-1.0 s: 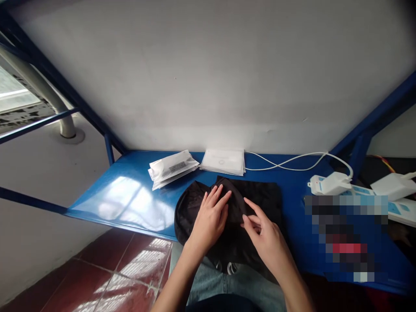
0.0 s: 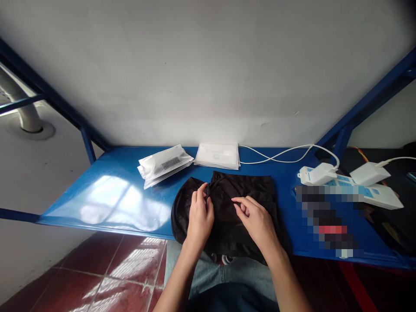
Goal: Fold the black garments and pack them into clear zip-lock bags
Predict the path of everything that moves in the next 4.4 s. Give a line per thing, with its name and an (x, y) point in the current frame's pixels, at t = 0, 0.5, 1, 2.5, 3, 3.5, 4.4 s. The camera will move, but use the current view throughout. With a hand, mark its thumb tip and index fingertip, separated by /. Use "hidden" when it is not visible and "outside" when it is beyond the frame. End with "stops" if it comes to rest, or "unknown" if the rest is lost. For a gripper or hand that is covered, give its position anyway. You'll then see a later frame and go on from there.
black garment: (239, 196) (240, 198) (237, 201) (256, 199) (240, 197) (235, 198) (235, 198)
left hand: (208, 198)/(208, 184) (201, 195)/(205, 185) (201, 199)/(209, 191) (259, 207)/(263, 190) (230, 209)/(230, 191) (213, 160)/(214, 150) (208, 159)/(208, 162)
right hand: (238, 204)/(232, 201) (209, 209)/(208, 198) (215, 205)/(214, 189) (274, 219)/(271, 215) (261, 205)/(257, 202) (219, 165)/(219, 151) (229, 155)/(220, 153)

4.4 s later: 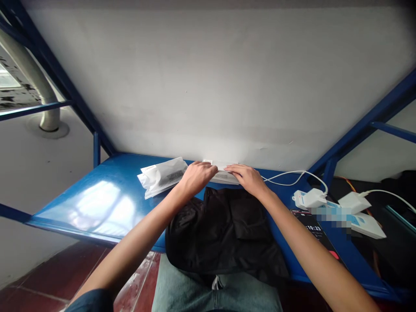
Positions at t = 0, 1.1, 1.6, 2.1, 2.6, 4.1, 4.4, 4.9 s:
black garment: (239, 213) (243, 215) (245, 216) (248, 219) (251, 230) (233, 235) (236, 233) (237, 227)
clear zip-lock bag with logo: (221, 172) (197, 214) (202, 215) (202, 215) (204, 214) (208, 213) (212, 212) (213, 213)
left hand: (214, 174)/(213, 177) (206, 225)/(206, 225) (214, 228)/(210, 231) (211, 233)/(212, 232) (213, 230)/(216, 232) (206, 243)/(205, 245) (213, 244)/(216, 246) (217, 247)/(223, 246)
right hand: (233, 173)/(224, 170) (254, 221)/(250, 203) (254, 224)/(250, 206) (258, 233)/(253, 209) (254, 220)/(245, 207) (237, 222)/(233, 212) (239, 217)/(237, 206) (233, 211)/(231, 198)

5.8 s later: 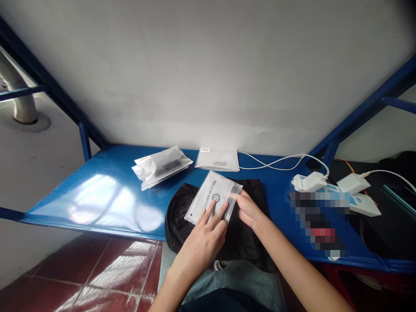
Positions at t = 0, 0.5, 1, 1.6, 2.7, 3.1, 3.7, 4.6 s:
clear zip-lock bag with logo: (214, 199) (216, 198) (218, 200) (212, 205) (216, 204) (214, 206) (218, 212) (189, 187)
left hand: (219, 231)/(224, 234) (220, 231)/(226, 231) (219, 235)/(227, 236) (198, 235)/(206, 214) (189, 228)/(194, 229) (185, 229)/(190, 232) (181, 228)/(186, 232) (169, 192)/(174, 183)
right hand: (224, 194)/(223, 184) (219, 187)/(216, 181) (225, 192)/(222, 183) (227, 225)/(217, 207) (199, 228)/(195, 228) (220, 226)/(218, 227) (259, 230)/(253, 229) (201, 182)/(198, 171)

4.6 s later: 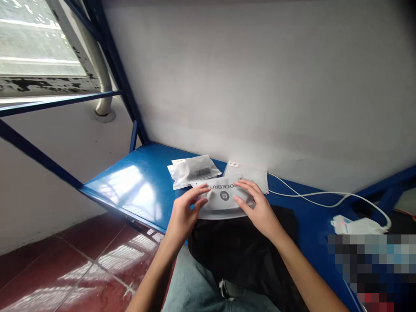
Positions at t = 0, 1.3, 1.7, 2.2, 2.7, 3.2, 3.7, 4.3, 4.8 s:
clear zip-lock bag with logo: (223, 198) (189, 164) stops
black garment: (234, 247) (234, 247) (251, 242) (253, 242) (256, 241) (253, 247) (253, 254) (253, 255) (253, 251)
left hand: (206, 198)/(211, 190) (216, 177)/(218, 170) (239, 204)/(234, 194) (239, 204)/(235, 199) (240, 199)/(244, 196) (229, 206)/(233, 211) (234, 287)/(252, 248) (221, 255)/(230, 252) (222, 218)/(215, 223)
right hand: (236, 196)/(234, 185) (244, 178)/(240, 170) (285, 219)/(288, 213) (292, 225)/(289, 215) (293, 218)/(287, 213) (308, 237)/(295, 232) (298, 299)/(285, 263) (314, 296)/(292, 275) (312, 249)/(302, 250)

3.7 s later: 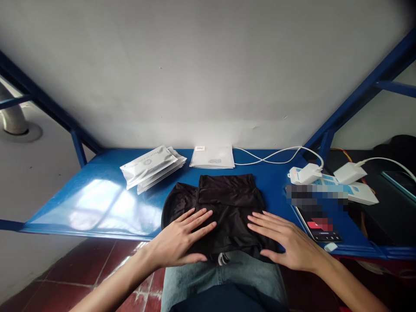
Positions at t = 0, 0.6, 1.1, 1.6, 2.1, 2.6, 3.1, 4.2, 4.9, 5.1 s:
black garment: (224, 227) (225, 228) (223, 225) (211, 216) (218, 220) (232, 206) (241, 203) (240, 204) (242, 201) (242, 201)
left hand: (206, 264)/(217, 224) (190, 241)/(199, 235) (190, 206)/(186, 213) (172, 205)/(167, 199) (159, 203)/(163, 199) (225, 218)/(230, 206) (196, 202)/(202, 195) (202, 165)/(204, 164) (208, 163)/(207, 162) (207, 162)/(208, 163)
right hand: (261, 249)/(247, 225) (272, 242)/(255, 233) (267, 205)/(263, 208) (240, 198)/(236, 193) (176, 213)/(172, 209) (240, 221)/(240, 212) (214, 210)/(209, 192) (261, 211)/(258, 197) (250, 211)/(247, 189) (249, 211)/(247, 188)

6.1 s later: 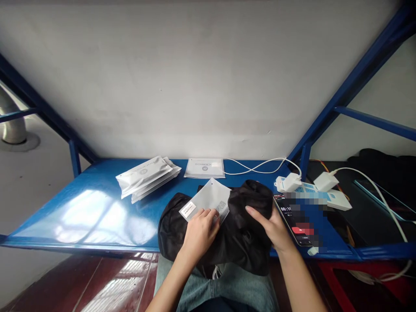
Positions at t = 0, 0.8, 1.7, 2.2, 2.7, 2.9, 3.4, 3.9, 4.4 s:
black garment: (250, 206) (234, 215) (229, 214) (220, 201) (221, 205) (224, 209) (213, 203) stops
clear zip-lock bag with white label: (206, 203) (206, 203) (207, 211) (215, 199) (218, 202) (221, 207) (212, 203) stops
left hand: (218, 219)/(218, 220) (216, 220)/(217, 225) (222, 223)/(224, 227) (223, 221)/(224, 225) (223, 235)/(219, 221) (208, 234)/(213, 223) (195, 228)/(201, 227) (190, 228)/(197, 229) (186, 227)/(195, 232)
right hand: (248, 207)/(252, 188) (231, 212)/(227, 201) (226, 202)/(223, 201) (224, 197)/(224, 192) (218, 207)/(223, 195) (220, 213)/(222, 204) (204, 230)/(194, 227) (200, 228)/(194, 228) (206, 222)/(202, 224)

